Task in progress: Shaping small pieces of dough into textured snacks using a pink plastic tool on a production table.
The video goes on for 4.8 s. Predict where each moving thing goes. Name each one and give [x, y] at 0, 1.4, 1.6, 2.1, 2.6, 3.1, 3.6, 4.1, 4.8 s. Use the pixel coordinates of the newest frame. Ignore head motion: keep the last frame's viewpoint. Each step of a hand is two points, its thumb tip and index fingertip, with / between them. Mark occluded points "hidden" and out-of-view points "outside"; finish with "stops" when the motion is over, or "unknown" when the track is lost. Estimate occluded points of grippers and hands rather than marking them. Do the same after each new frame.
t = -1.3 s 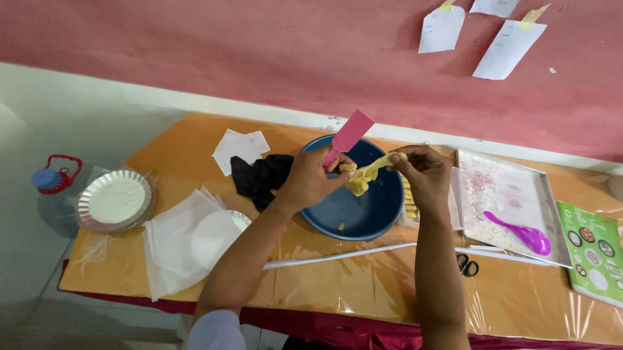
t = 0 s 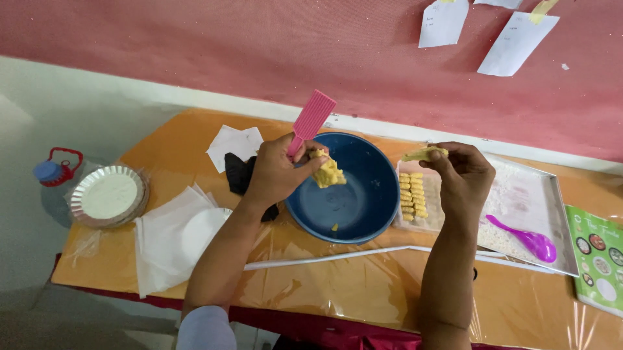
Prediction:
pink ridged plastic paddle: [311, 121] [381, 139] [382, 144] [378, 150] [377, 147] [339, 130] [354, 133] [364, 140] [371, 138]
lump of yellow dough: [328, 172] [349, 209] stops
small piece of yellow dough: [423, 154] [381, 161] [380, 163] [375, 168] [376, 168] [341, 152] [358, 161] [375, 164] [387, 156]
left hand: [327, 158]/[299, 166] [386, 167]/[361, 170] [389, 169]/[365, 170] [376, 170]/[352, 177] [378, 170]/[351, 176] [348, 157]/[341, 153] [357, 161]/[334, 167] [370, 167]/[366, 159] [370, 163]/[354, 173]
right hand: [430, 152]/[441, 148] [386, 162]/[391, 152] [384, 160]/[389, 150] [375, 173]/[384, 161] [378, 174]/[388, 164] [406, 157]/[417, 151] [365, 174]/[363, 168] [385, 170]/[376, 159] [379, 162]/[386, 153]

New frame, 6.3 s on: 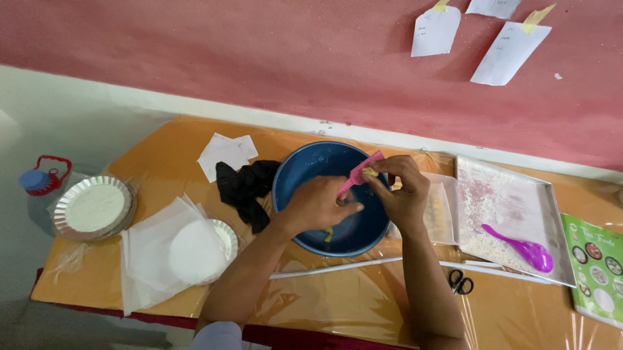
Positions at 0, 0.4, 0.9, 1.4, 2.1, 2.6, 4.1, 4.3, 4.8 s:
pink ridged plastic paddle: [362, 171] [362, 167] [363, 169] [370, 174] stops
right hand: [360, 176]/[373, 169] [359, 174]/[368, 165] [365, 172]/[371, 168] [374, 170]/[365, 183] [373, 172]/[365, 185] [373, 172]/[364, 190] [357, 181]/[354, 196] [372, 181]/[360, 197] [365, 185]/[356, 199]

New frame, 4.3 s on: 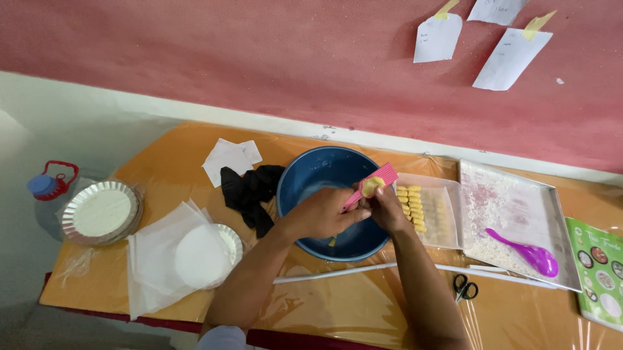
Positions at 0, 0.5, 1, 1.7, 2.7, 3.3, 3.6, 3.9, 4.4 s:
left hand: [371, 213]/[346, 216] [371, 213]/[347, 214] [375, 212]/[358, 214] [371, 211]/[352, 214] [368, 213]/[348, 215] [365, 211]/[346, 216] [366, 212]/[348, 216] [362, 210]/[344, 214] [364, 202]/[340, 211]
right hand: [375, 186]/[364, 201] [368, 189]/[360, 203] [362, 184]/[367, 204] [373, 182]/[365, 197] [374, 178]/[370, 196] [378, 177]/[372, 193] [382, 175]/[370, 193] [383, 181]/[375, 189] [382, 178]/[375, 191]

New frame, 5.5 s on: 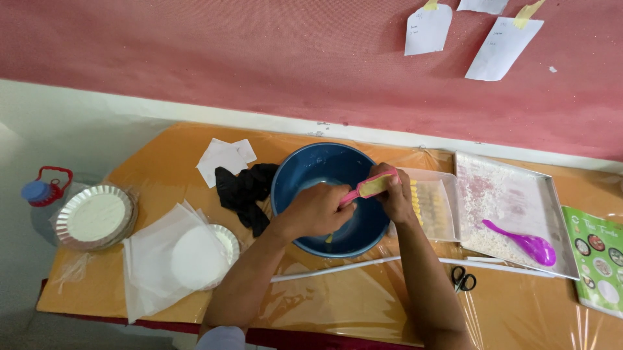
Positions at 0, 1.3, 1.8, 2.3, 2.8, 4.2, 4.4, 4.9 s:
right hand: [395, 172]/[374, 188] [391, 163]/[374, 179] [383, 166]/[372, 189] [376, 165]/[370, 189] [367, 174]/[367, 193] [363, 185]/[358, 201] [351, 186]/[359, 203] [356, 177]/[355, 194]

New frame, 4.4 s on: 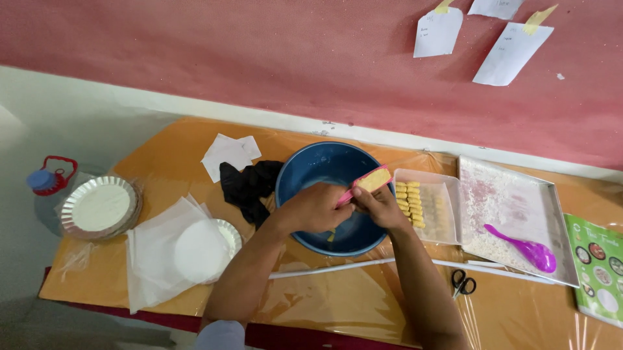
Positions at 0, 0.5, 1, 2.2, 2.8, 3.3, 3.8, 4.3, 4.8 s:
pink ridged plastic paddle: [367, 183] [372, 182] [370, 182] [365, 186] [363, 185] [353, 166] [355, 172] [360, 176] [360, 173]
small piece of yellow dough: [374, 180] [377, 178] [374, 180] [368, 185] [371, 184] [357, 164] [358, 171] [364, 173] [367, 170]
left hand: [359, 205]/[332, 209] [362, 201]/[337, 209] [359, 198]/[333, 208] [353, 196]/[331, 205] [346, 199]/[324, 206] [336, 198]/[327, 197] [338, 206]/[332, 202] stops
right hand: [355, 188]/[363, 204] [361, 179]/[359, 195] [369, 175]/[369, 186] [387, 169]/[377, 183] [396, 168]/[388, 184] [347, 185]/[388, 148] [345, 183]/[389, 144] [343, 184]/[382, 144] [354, 179]/[378, 147]

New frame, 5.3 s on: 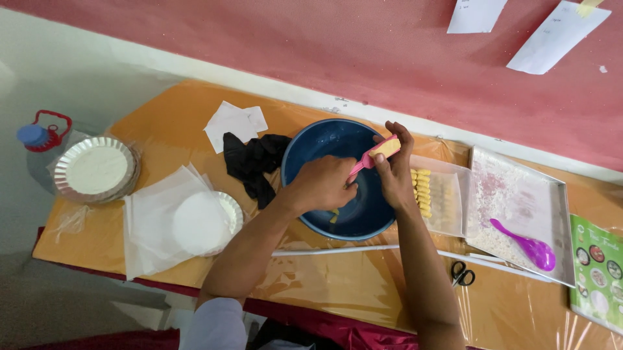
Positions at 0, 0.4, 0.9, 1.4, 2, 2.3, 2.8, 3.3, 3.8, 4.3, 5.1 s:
pink ridged plastic paddle: [377, 154] [381, 156] [376, 159] [379, 159] [375, 158] [379, 167] [377, 176] [374, 169] [369, 160] [369, 158] [375, 164]
small piece of yellow dough: [386, 149] [391, 152] [397, 150] [396, 151] [390, 152] [394, 167] [392, 177] [395, 166] [423, 153] [433, 192] hidden
left hand: [357, 184]/[344, 184] [363, 183]/[345, 186] [357, 184]/[343, 184] [361, 186]/[345, 184] [359, 187]/[343, 185] [349, 172]/[341, 182] [347, 177]/[337, 188] [343, 170]/[332, 185] [340, 167]/[322, 179] [340, 166]/[319, 178] [349, 168]/[325, 180]
right hand: [379, 154]/[396, 126] [373, 156]/[395, 125] [392, 147]/[401, 124] [386, 153]/[417, 121] [395, 154]/[420, 120] [376, 188]/[431, 119] [364, 186]/[417, 119] [381, 177]/[424, 122] [418, 160]/[441, 125] [435, 202]/[434, 185] [427, 222]/[420, 211]

